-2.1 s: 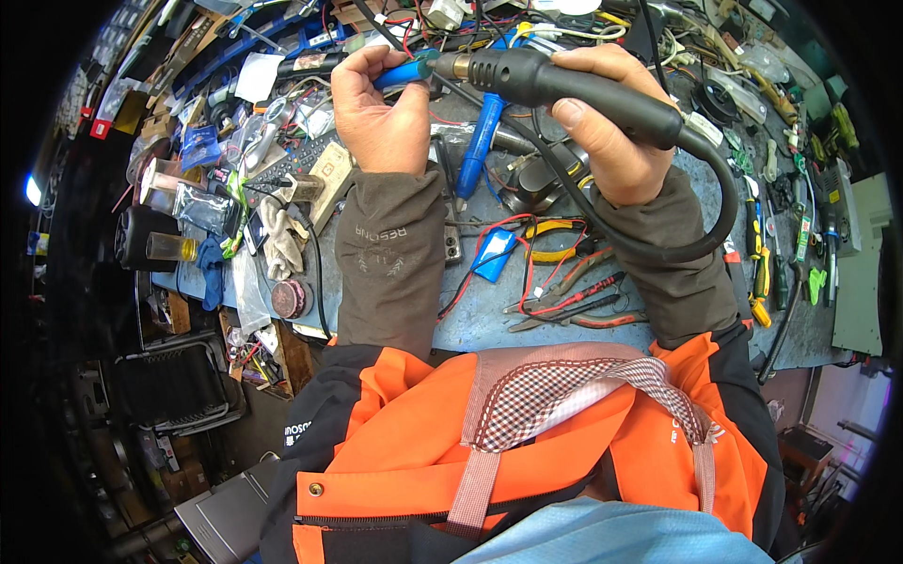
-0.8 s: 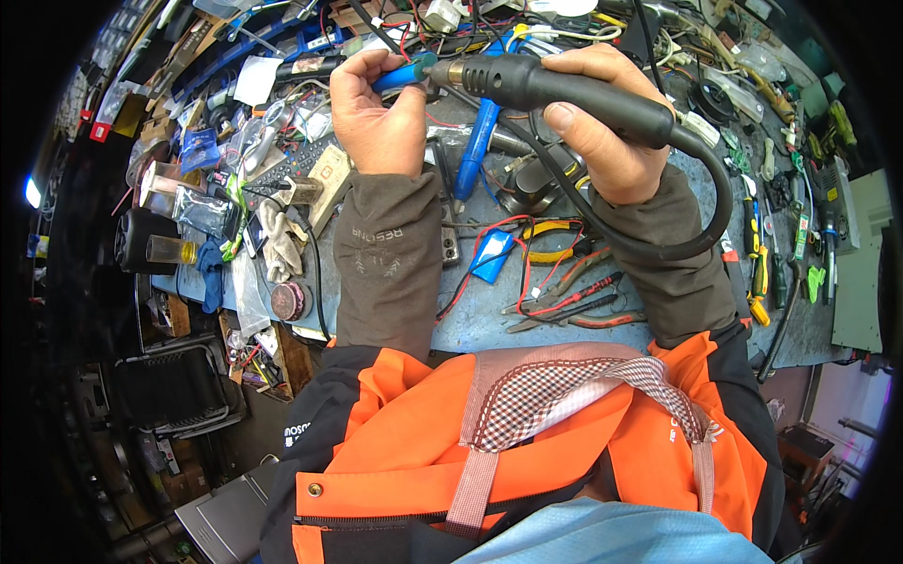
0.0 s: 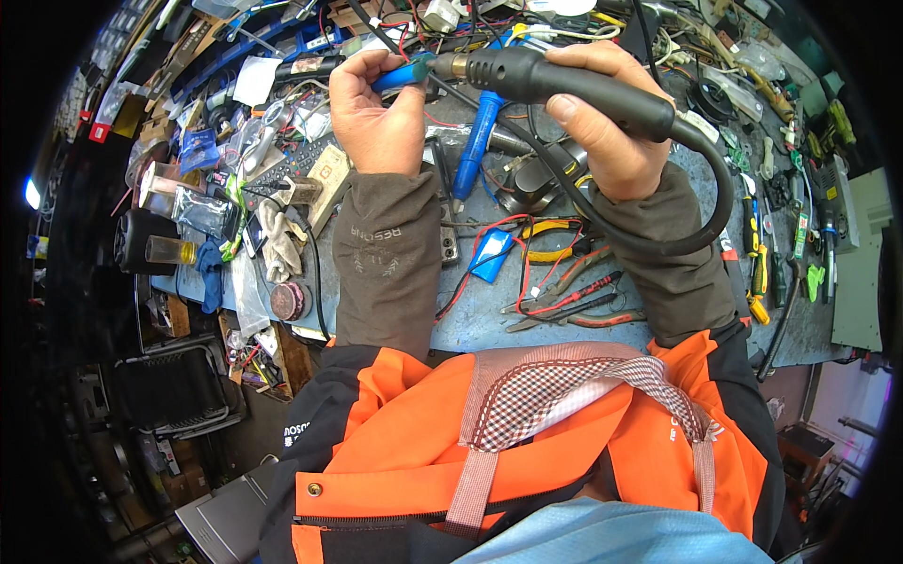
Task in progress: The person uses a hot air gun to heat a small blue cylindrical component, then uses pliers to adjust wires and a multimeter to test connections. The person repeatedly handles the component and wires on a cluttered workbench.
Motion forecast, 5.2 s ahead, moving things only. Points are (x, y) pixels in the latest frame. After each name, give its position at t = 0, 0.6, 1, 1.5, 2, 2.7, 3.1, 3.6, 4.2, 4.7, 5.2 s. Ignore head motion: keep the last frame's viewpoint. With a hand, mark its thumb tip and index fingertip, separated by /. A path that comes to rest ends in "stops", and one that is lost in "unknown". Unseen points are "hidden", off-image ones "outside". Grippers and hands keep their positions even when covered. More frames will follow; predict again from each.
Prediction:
black hot air gun: (562, 85) (559, 98) (544, 125) (563, 79) (554, 88) (562, 82) (553, 87) (564, 80) (559, 82) (556, 88) (566, 48)
green insulating paper piece: (422, 65) (419, 66) (409, 62) (408, 66) (414, 69) (414, 69) (415, 69) (416, 70) (418, 72) (419, 71) (401, 63)
right hand: (549, 104)/(552, 59) (545, 125)/(542, 72) (547, 157)/(530, 97) (560, 106)/(553, 55) (551, 117)/(542, 59) (556, 107)/(549, 51) (548, 114)/(543, 64) (558, 105)/(550, 53) (554, 116)/(553, 61) (547, 124)/(549, 67) (537, 84)/(551, 33)

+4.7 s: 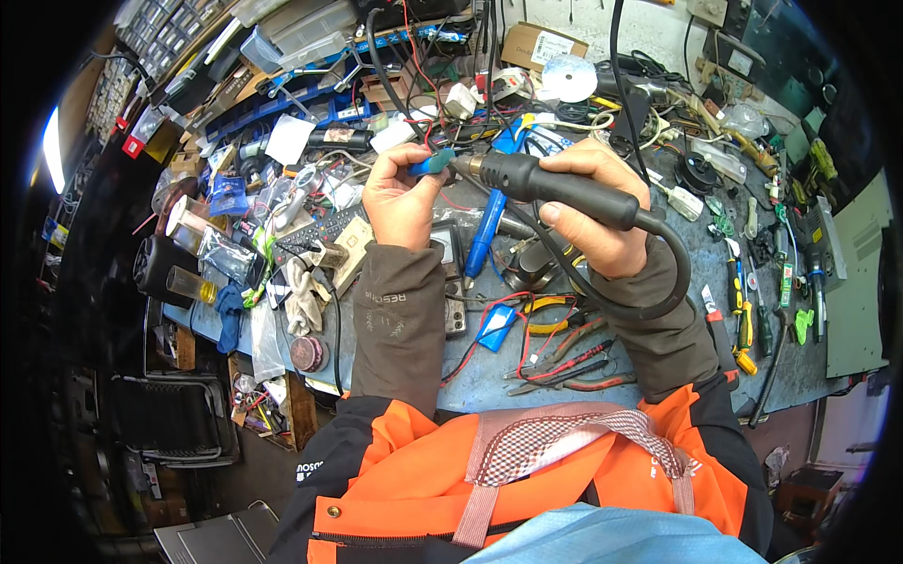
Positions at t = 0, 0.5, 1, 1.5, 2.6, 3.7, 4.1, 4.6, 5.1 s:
black hot air gun: (553, 185) (563, 149) outside hidden hidden hidden hidden hidden hidden
blue two-cell battery pack with wires: (427, 165) (414, 159) (397, 145) (404, 151) (454, 157) (569, 246) stops
green insulating paper piece: (442, 159) (426, 150) (402, 135) (412, 139) (461, 143) hidden hidden hidden hidden
left hand: (444, 170)/(425, 154) (432, 162)/(409, 147) (407, 151)/(380, 138) (416, 151)/(395, 139) (460, 170)/(449, 157) (567, 257)/(573, 227) (568, 259)/(575, 232) (567, 255)/(575, 230) (568, 261)/(579, 237)
right hand: (546, 216)/(549, 167) (539, 180)/(551, 134) outside outside (456, 159)/(469, 139) (595, 245)/(587, 239) (595, 243)/(588, 240) (593, 239)/(586, 239) (597, 245)/(600, 242)

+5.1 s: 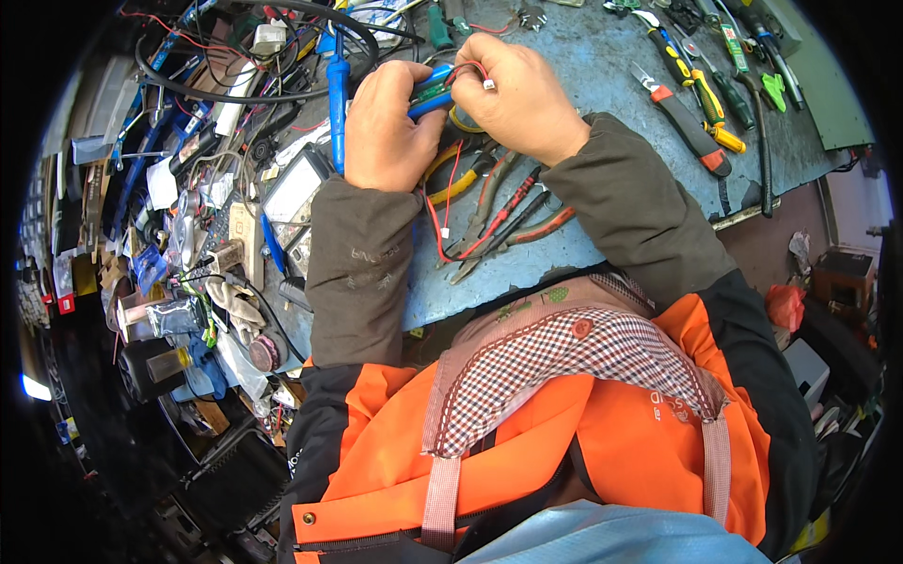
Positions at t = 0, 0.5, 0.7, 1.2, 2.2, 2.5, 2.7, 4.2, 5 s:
blue two-cell battery pack with wires: (430, 93) (417, 91) (415, 91) (421, 90) (413, 93) (417, 94) (415, 97) (403, 96) (417, 97)
left hand: (437, 108)/(428, 76) (421, 99)/(406, 70) (423, 101)/(406, 73) (426, 98)/(415, 73) (396, 107)/(400, 80) (400, 107)/(408, 82) (403, 110)/(405, 80) (398, 105)/(388, 78) (396, 108)/(396, 79)
right hand: (458, 72)/(463, 68) (440, 67)/(431, 68) (443, 68)/(431, 64) (443, 79)/(459, 67) (443, 77)/(434, 88) (437, 81)/(437, 92) (438, 84)/(434, 93) (432, 72)/(424, 83) (443, 79)/(435, 94)

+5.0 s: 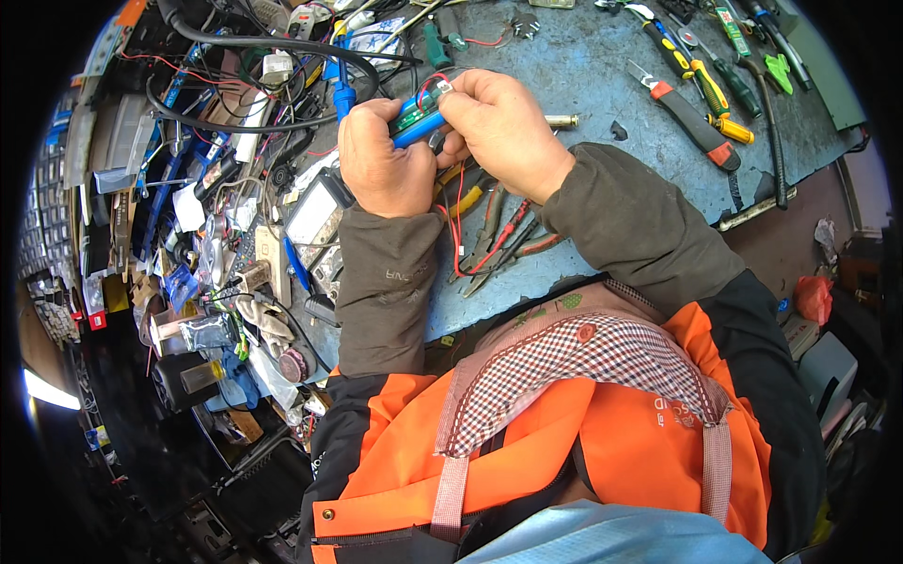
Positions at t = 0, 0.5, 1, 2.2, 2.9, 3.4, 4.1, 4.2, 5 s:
blue two-cell battery pack with wires: (418, 120) (351, 116) (367, 115) (353, 116) (356, 116) (367, 127) (359, 133) stops
green insulating paper piece: hidden (442, 95) (427, 106) (420, 103) outside outside outside outside hidden
left hand: (400, 131)/(395, 104) (388, 100)/(365, 97) (405, 110)/(395, 105) (394, 108)/(383, 107) (397, 109)/(386, 105) (405, 117)/(391, 114) (397, 123)/(386, 120) stops
right hand: (439, 101)/(435, 115) (439, 88)/(437, 86) (432, 106)/(420, 101) (439, 93)/(433, 99) (460, 66)/(459, 77) outside outside stops

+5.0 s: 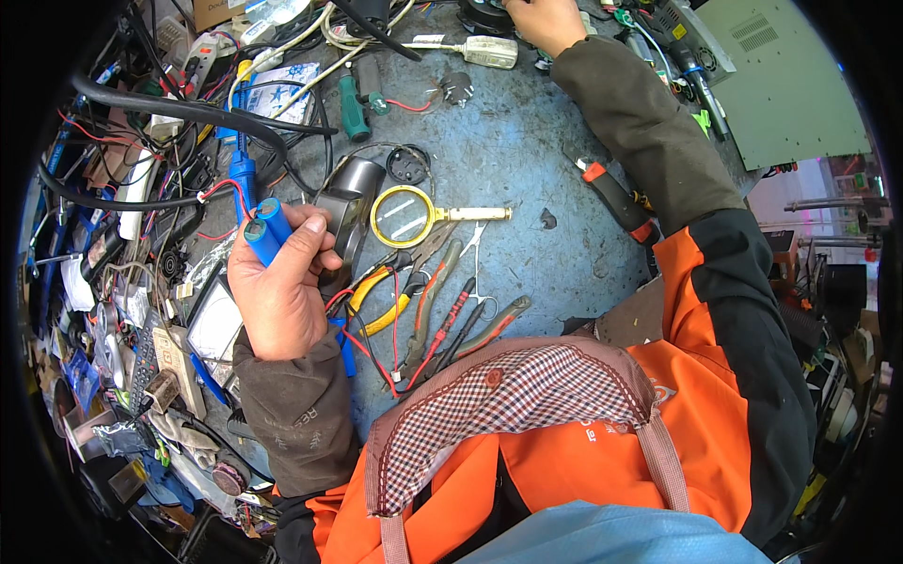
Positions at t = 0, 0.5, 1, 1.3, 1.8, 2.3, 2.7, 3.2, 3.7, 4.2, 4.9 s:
blue two-cell battery pack with wires: (267, 231) (267, 232) (272, 229) (274, 230) (276, 228) (269, 233) (270, 232) (270, 233) (270, 232) (295, 218) (346, 236)
green insulating paper piece: (377, 102) (377, 102) (377, 102) (377, 102) (387, 100) (523, 31) (538, 1) (511, 5) outside hidden hidden
left hand: (312, 219)/(298, 214) (313, 220)/(298, 214) (316, 219)/(305, 212) (319, 218)/(307, 213) (319, 219)/(308, 212) (313, 221)/(298, 212) (314, 223)/(297, 213) (314, 223)/(298, 216) (315, 221)/(299, 214) (337, 214)/(325, 203) (377, 249)/(338, 181)
right hand: (515, 1)/(511, 5) outside (428, 83)/(425, 69) (391, 103)/(382, 75) (395, 108)/(389, 92) (542, 46)/(535, 33) (550, 15)/(547, 4) (521, 10)/(521, 3) (528, 9)/(524, 2) (538, 78)/(523, 52) (402, 238)/(375, 200)

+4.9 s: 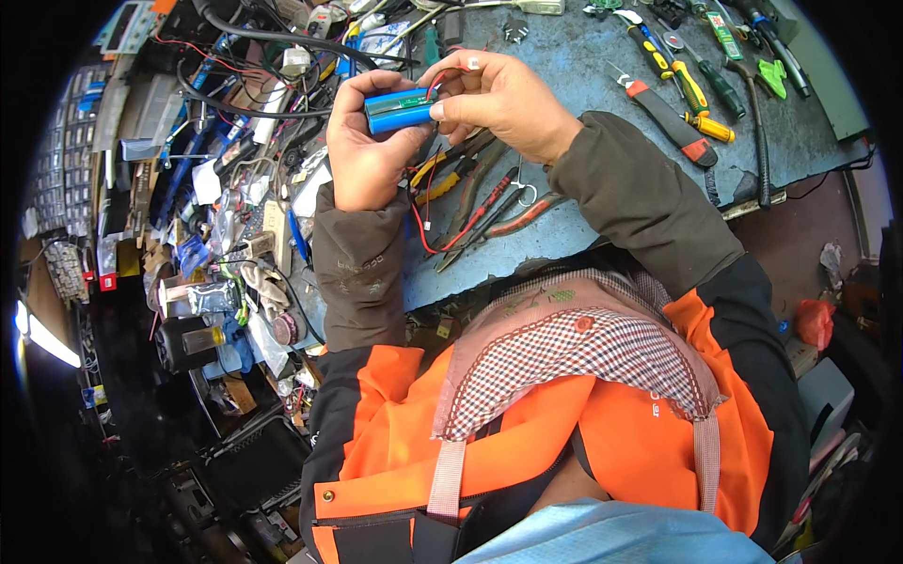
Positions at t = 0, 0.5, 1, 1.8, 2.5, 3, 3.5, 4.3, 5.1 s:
blue two-cell battery pack with wires: (398, 110) (448, 56) (453, 68) (377, 73) (263, 91) (551, 111) (600, 151) stops
red-handled long-nose pliers: (477, 226) (477, 226) (477, 226) (477, 226) (479, 225) (470, 199) (461, 175) stops
left hand: (422, 123)/(396, 78) (480, 60)/(434, 26) (477, 80)/(448, 46) (361, 43)/(369, 56) (239, 94)/(252, 89) (589, 112)/(580, 90) (612, 163)/(614, 137) (608, 167)/(605, 137) (608, 169)/(603, 139)
right hand: (433, 110)/(420, 89) (484, 55)/(468, 41) (476, 79)/(469, 59) (515, 18)/(510, 11) (524, 219)/(528, 196) (567, 189)/(575, 181) (722, 129)/(724, 123) (648, 157)/(650, 152) (649, 156)/(652, 151)

